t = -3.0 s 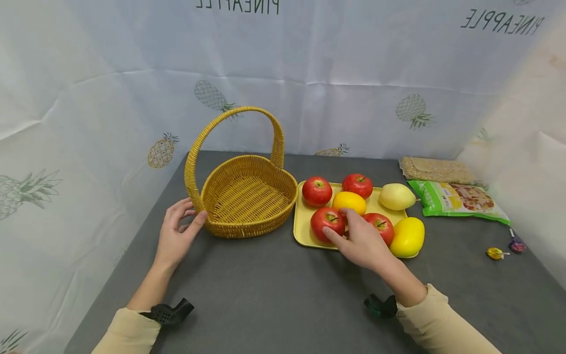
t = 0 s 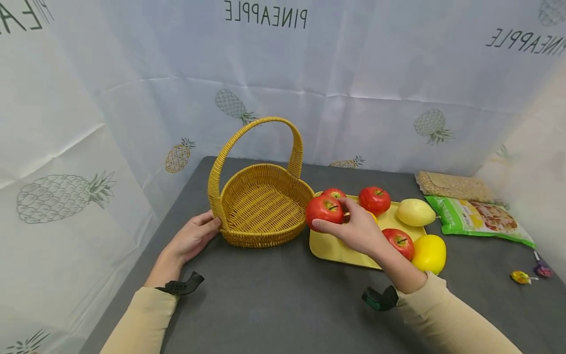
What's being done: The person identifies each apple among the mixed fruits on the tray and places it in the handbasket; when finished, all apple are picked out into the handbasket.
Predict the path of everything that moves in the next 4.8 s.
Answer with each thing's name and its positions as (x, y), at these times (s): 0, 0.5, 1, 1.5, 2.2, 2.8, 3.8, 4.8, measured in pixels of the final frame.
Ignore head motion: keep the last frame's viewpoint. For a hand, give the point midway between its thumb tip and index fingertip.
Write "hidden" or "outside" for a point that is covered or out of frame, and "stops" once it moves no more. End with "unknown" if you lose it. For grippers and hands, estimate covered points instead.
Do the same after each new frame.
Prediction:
red apple: (324, 212) (316, 205) (313, 203) (307, 196) (299, 191) (290, 189) (277, 183) (271, 185)
right hand: (326, 214) (318, 205) (315, 201) (309, 192) (300, 188) (291, 187) (276, 179) (269, 181)

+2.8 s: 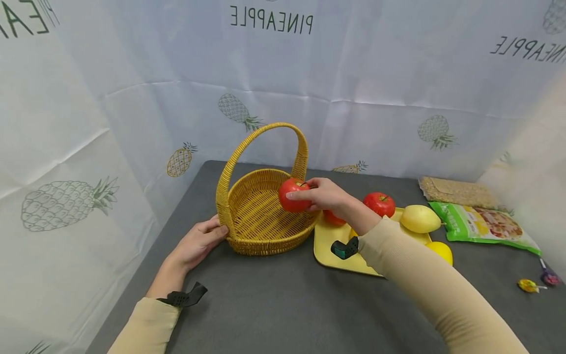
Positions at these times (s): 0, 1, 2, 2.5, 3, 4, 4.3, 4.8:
red apple: (294, 195) (281, 188) (275, 189) stops
right hand: (295, 192) (280, 184) (272, 186) (270, 189) (271, 192) (278, 187) (281, 188) (299, 192)

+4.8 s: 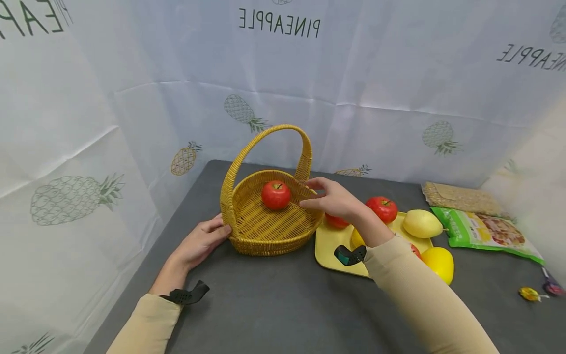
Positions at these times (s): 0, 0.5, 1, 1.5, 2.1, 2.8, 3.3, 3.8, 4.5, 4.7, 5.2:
red apple: (415, 252) (415, 252) (415, 252) (415, 252) (415, 252) (402, 251) (397, 249) (394, 253) (387, 245) (382, 243) (370, 236)
right hand: (302, 194) (346, 200) (363, 215) (393, 229) (404, 250) (399, 245) (397, 246) (397, 256) (390, 247) (385, 244) (370, 238)

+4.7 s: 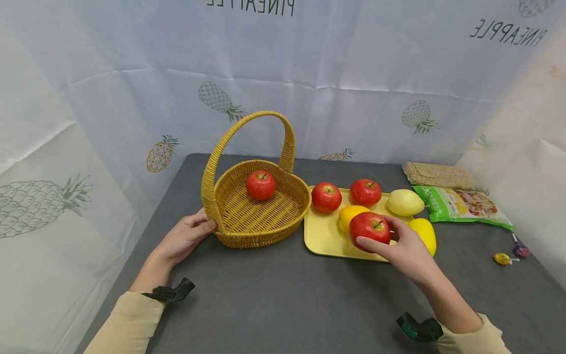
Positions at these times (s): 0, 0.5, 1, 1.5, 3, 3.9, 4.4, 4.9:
red apple: (370, 231) (356, 225) (346, 227) (333, 226) (295, 217) (276, 206) (273, 202) (270, 195)
right hand: (371, 228) (357, 223) (348, 224) (333, 223) (295, 213) (274, 203) (272, 199) (268, 190)

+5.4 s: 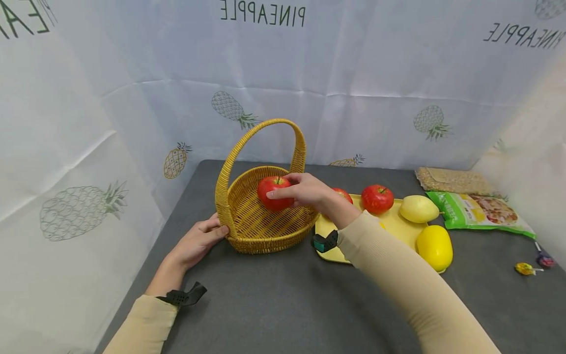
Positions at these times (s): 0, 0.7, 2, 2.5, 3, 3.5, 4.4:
red apple: (276, 194) (262, 194) (247, 210) stops
right hand: (273, 188) (257, 189) (241, 206) (242, 204) (245, 203) (256, 202) (323, 205)

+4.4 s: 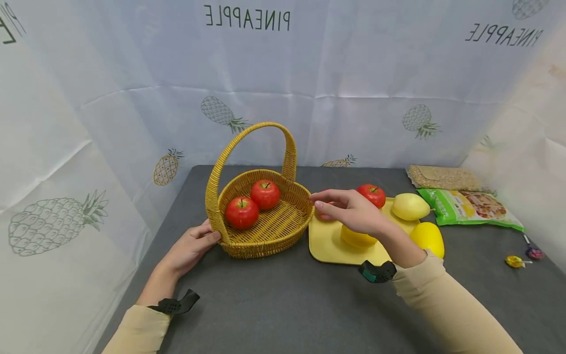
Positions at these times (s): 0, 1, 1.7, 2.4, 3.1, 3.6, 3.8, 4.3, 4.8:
red apple: (371, 196) (371, 196) (371, 196) (370, 197) (369, 198) (368, 192) (364, 188) (348, 181) (324, 185)
right hand: (314, 206) (381, 189) unknown

